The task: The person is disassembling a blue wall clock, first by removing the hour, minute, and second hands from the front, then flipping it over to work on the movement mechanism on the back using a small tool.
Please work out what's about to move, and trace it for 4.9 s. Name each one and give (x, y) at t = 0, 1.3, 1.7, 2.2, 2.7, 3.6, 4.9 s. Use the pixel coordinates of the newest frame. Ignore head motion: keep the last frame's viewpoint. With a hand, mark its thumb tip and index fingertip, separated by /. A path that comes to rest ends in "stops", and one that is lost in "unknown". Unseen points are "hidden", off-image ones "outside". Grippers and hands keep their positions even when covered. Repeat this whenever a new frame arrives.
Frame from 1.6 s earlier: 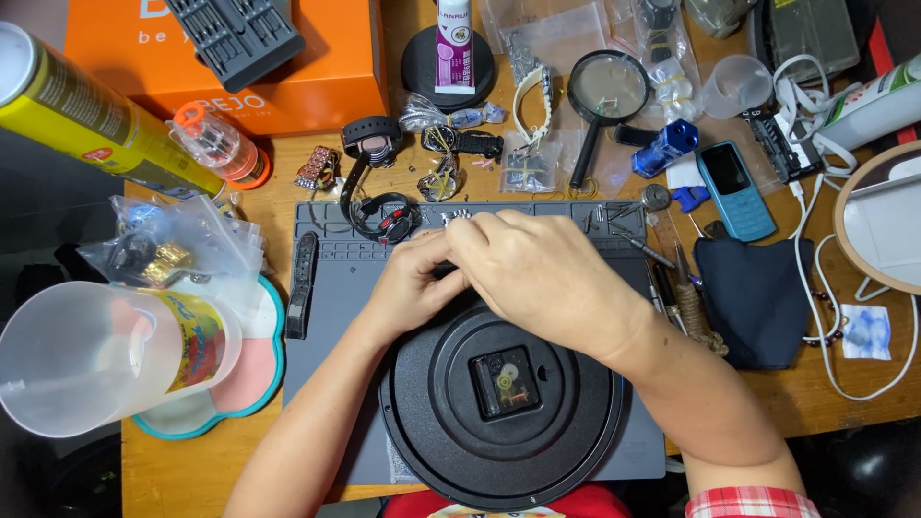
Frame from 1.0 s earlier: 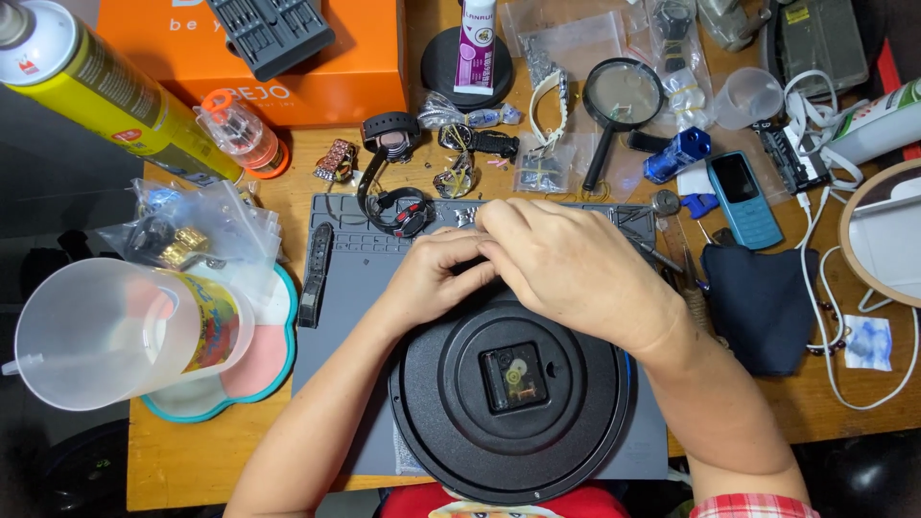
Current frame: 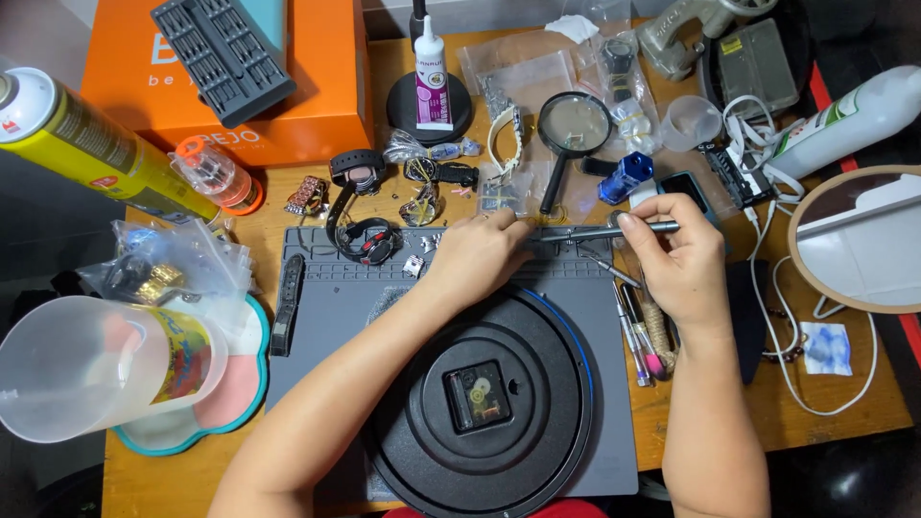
round wall clock with black back: (478, 399) (487, 414) (497, 432) (488, 413) (486, 400) (468, 396) (461, 401)
slim gray precision screwdriver: (612, 232) outside outside (608, 337) (579, 342) hidden hidden
left hand: (523, 256)/(520, 237) (418, 342)/(399, 320) (396, 370)/(393, 378) (414, 487)/(424, 458) (398, 438)/(376, 484) (469, 308)/(444, 232) (431, 274)/(445, 275)
right hand: (626, 217)/(634, 215) (633, 511)/(590, 452) (682, 490)/(623, 417) (558, 306)/(521, 297) (540, 302)/(512, 286) (423, 250)/(411, 209) (408, 258)/(403, 218)

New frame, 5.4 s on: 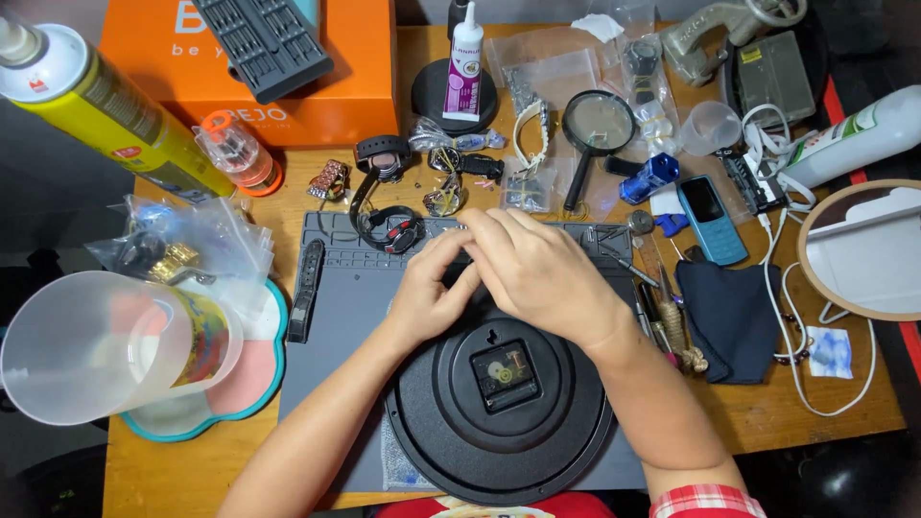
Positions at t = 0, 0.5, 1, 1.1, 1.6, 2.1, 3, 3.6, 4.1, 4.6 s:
round wall clock with black back: (502, 381) (505, 359) (503, 357) (501, 353) (491, 358) stops
left hand: (481, 261)/(487, 248) (482, 266)/(481, 265) (479, 260)/(477, 254) stops
right hand: (466, 247)/(458, 217) (474, 250)/(461, 228) (478, 237)/(469, 239) (478, 244)/(455, 228) (452, 251)/(469, 238) (467, 241)/(460, 217) (471, 241)/(461, 202) (457, 241)/(451, 223) (452, 250)/(472, 230) (465, 249)/(452, 218)

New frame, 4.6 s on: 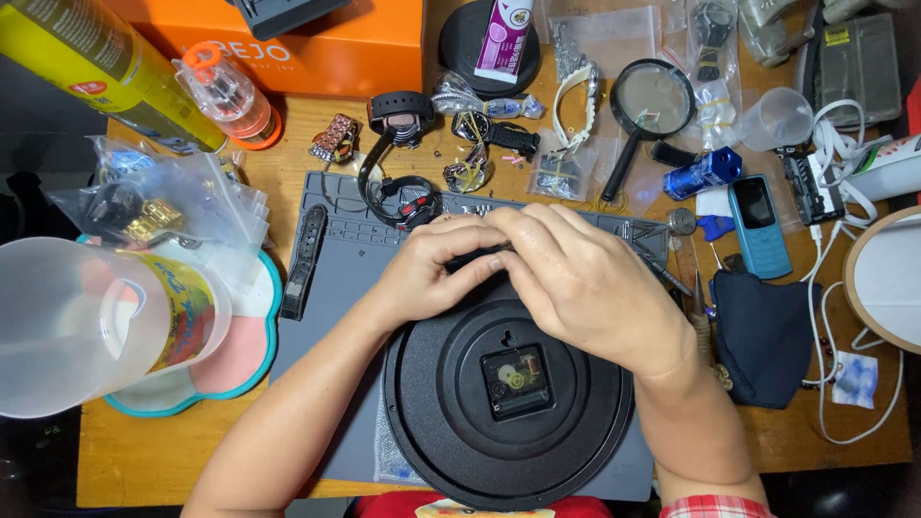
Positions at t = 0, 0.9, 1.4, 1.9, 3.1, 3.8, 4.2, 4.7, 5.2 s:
round wall clock with black back: (512, 384) (519, 419) (522, 423) (538, 426) (547, 442) (528, 448) (530, 431) (533, 416) (533, 401)
slim gray precision screwdriver: hidden (652, 287) (733, 323) outside (817, 505) (531, 304) (527, 279) hidden hidden
left hand: (505, 265)/(511, 248) (481, 243)/(505, 235) (519, 293)/(524, 265) (542, 294)/(522, 281) (436, 366)/(426, 390) (471, 281)/(475, 265) (494, 221)/(513, 225) (523, 269)/(536, 268) (534, 271)/(530, 272)
right hand: (501, 258)/(490, 220) (663, 275)/(719, 210) (742, 318)/(783, 278) outside/(616, 517) (865, 487)/(890, 445) (538, 272)/(534, 224) (533, 253)/(529, 207) (523, 257)/(528, 243) (523, 267)/(541, 254)

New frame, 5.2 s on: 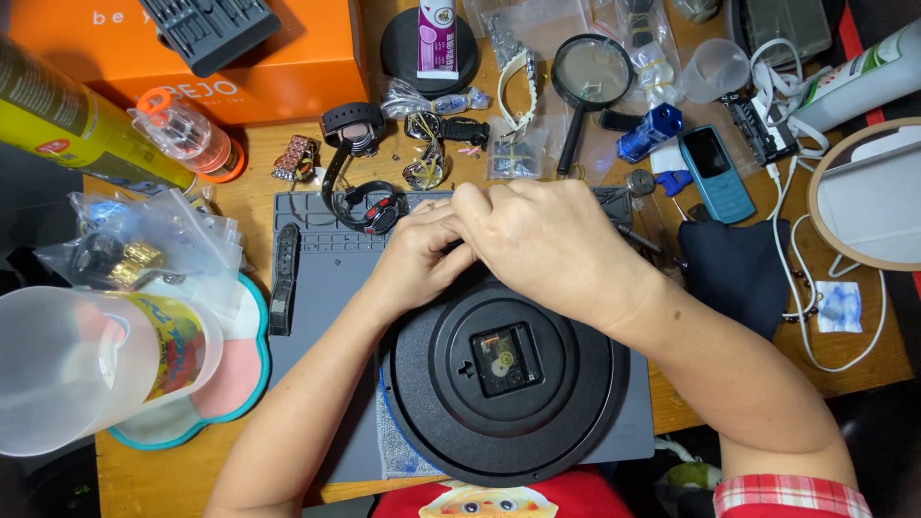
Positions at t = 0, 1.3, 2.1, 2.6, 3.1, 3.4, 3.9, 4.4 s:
slim gray precision screwdriver: hidden hidden hidden hidden hidden (634, 186) (655, 194) (668, 308)
left hand: (489, 243)/(486, 245) (484, 242)/(478, 239) (475, 235)/(484, 226) (482, 238)/(492, 213) (481, 229)/(490, 184) (490, 213)/(487, 208) (549, 208)/(549, 209) (532, 226)/(522, 222)
right hand: (469, 238)/(483, 222) (484, 208)/(486, 218) (468, 222)/(469, 190) (467, 215)/(455, 177) (500, 199)/(486, 147) (650, 168)/(660, 140) (681, 175)/(690, 154) (681, 333)/(681, 318)

